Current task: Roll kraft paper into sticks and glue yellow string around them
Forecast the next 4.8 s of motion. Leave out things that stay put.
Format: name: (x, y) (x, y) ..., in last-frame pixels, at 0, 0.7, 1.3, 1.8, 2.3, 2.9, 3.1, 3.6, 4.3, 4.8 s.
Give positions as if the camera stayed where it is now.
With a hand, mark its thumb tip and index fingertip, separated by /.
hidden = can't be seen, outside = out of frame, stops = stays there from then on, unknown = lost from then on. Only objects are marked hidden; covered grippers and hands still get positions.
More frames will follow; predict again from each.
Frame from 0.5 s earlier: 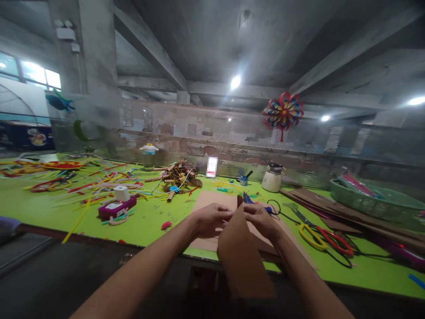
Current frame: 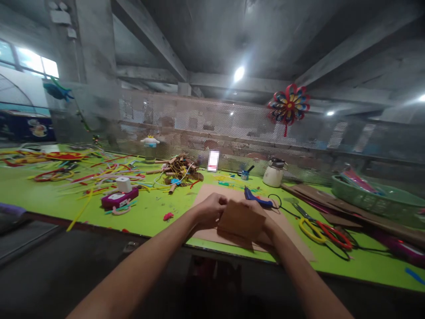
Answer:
brown kraft paper strip: (241, 222) (233, 240) (239, 246) (235, 245) (238, 242) (239, 248) (237, 248) (239, 250) (243, 249) (241, 247)
left hand: (234, 211)/(232, 213) (231, 203)/(229, 206) (233, 210)/(233, 211) (235, 205)/(232, 211) (234, 209)/(232, 212) stops
right hand: (233, 209)/(235, 213) (243, 206)/(237, 200) (238, 208)/(237, 209) (236, 212)/(230, 209) (236, 213)/(232, 207) (237, 215)/(232, 210) (238, 214)/(233, 210) (235, 216)/(232, 211) (235, 215)/(233, 209) (238, 210)/(238, 211)

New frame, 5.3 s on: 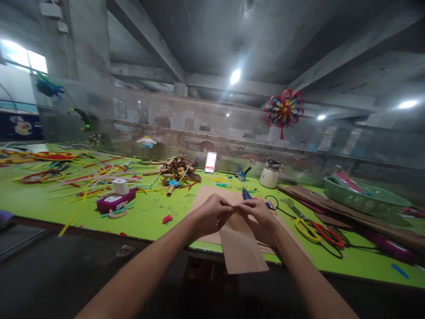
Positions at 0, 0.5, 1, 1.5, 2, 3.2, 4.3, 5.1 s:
brown kraft paper strip: (240, 242) (236, 240) (233, 240) (239, 247) (234, 244) (232, 241) (231, 240) (236, 243)

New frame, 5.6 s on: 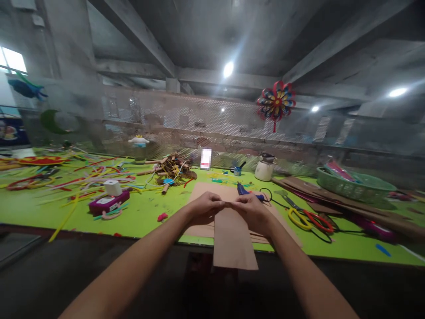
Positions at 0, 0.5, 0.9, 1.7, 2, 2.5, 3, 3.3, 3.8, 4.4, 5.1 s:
brown kraft paper strip: (232, 237) (227, 231) (219, 241) (224, 246) (224, 245) (228, 243) (229, 236) (228, 237) (226, 243) (227, 247) (229, 245)
left hand: (227, 205)/(220, 212) (223, 200)/(216, 207) (223, 203)/(221, 208) (225, 197)/(225, 208) (227, 213)/(220, 220) (222, 214)/(224, 214) (220, 217)/(223, 219) (219, 220)/(224, 222) (231, 210)/(223, 214) (229, 217)/(227, 220) (228, 218)/(229, 218)
right hand: (233, 206)/(236, 210) (236, 202)/(238, 209) (237, 204)/(229, 196) (229, 212)/(230, 216) (229, 214)/(230, 218) (229, 216)/(229, 219) (237, 218)/(236, 221) (236, 221)/(237, 223) (237, 219)/(235, 221) (236, 215)/(238, 223) (234, 223)/(236, 224)

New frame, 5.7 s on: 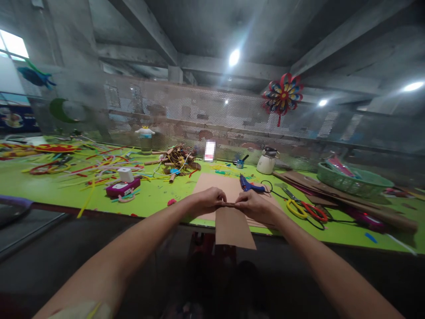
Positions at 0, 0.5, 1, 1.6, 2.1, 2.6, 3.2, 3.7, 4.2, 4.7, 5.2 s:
brown kraft paper strip: (233, 226) (233, 228) (238, 226) (218, 223) (227, 231) (231, 230) (233, 220) (231, 227) (230, 229) stops
left hand: (224, 205)/(225, 205) (221, 205)/(223, 205) (226, 199)/(227, 200) (234, 200)/(237, 202) (229, 206)/(226, 207) (226, 205)/(226, 204) (220, 205)/(226, 208) (223, 210)/(226, 210) unknown
right hand: (236, 209)/(236, 209) (240, 208)/(239, 207) (251, 190)/(244, 195) (241, 204)/(240, 204) (232, 207)/(231, 208) (231, 205)/(230, 206) (237, 206)/(230, 207) (238, 211)/(234, 212) (239, 213)/(235, 213) (241, 205)/(235, 203) (237, 204)/(237, 206)

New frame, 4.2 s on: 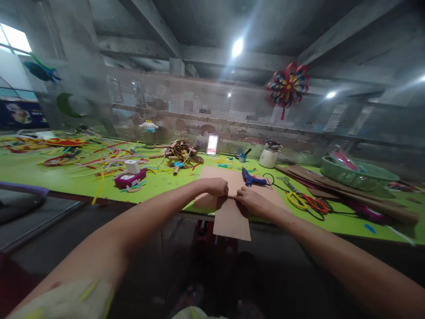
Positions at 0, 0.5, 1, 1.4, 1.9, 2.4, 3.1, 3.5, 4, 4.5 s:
brown kraft paper strip: (231, 218) (234, 219) (232, 220) (233, 227) (231, 228) (243, 228) (234, 209) (228, 222) (229, 216) (230, 214)
right hand: (240, 203)/(236, 203) (243, 195)/(236, 193) (238, 194)/(239, 197) (239, 200)/(240, 203) (240, 201)/(240, 204) (244, 196)/(234, 192) (238, 202)/(237, 202) (231, 201)/(232, 200) (233, 199)/(231, 201) (236, 198)/(232, 200)

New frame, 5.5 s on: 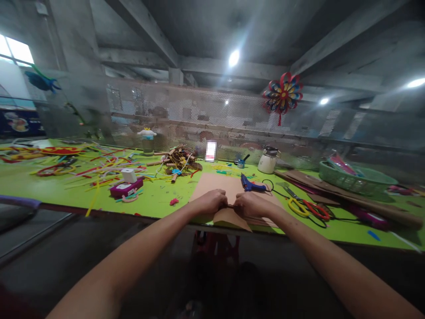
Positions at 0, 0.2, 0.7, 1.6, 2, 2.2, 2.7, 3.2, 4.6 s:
brown kraft paper strip: (230, 217) (231, 217) (230, 217) (229, 218) (228, 230) (225, 229) (226, 231) (227, 233) (228, 220)
left hand: (224, 207)/(228, 208) (225, 207)/(228, 208) (226, 205)/(227, 207) (228, 205)/(224, 208) (232, 203)/(226, 206) (231, 203)/(227, 206) (228, 204)/(228, 205) (223, 206)/(225, 206) (228, 205)/(223, 206)
right hand: (242, 208)/(236, 211) (241, 209)/(237, 212) (241, 209)/(239, 211) (240, 214)/(240, 213) (241, 212)/(240, 210) (238, 204)/(238, 204) (235, 205)/(238, 211) (236, 205)/(237, 211) (230, 205)/(233, 208)

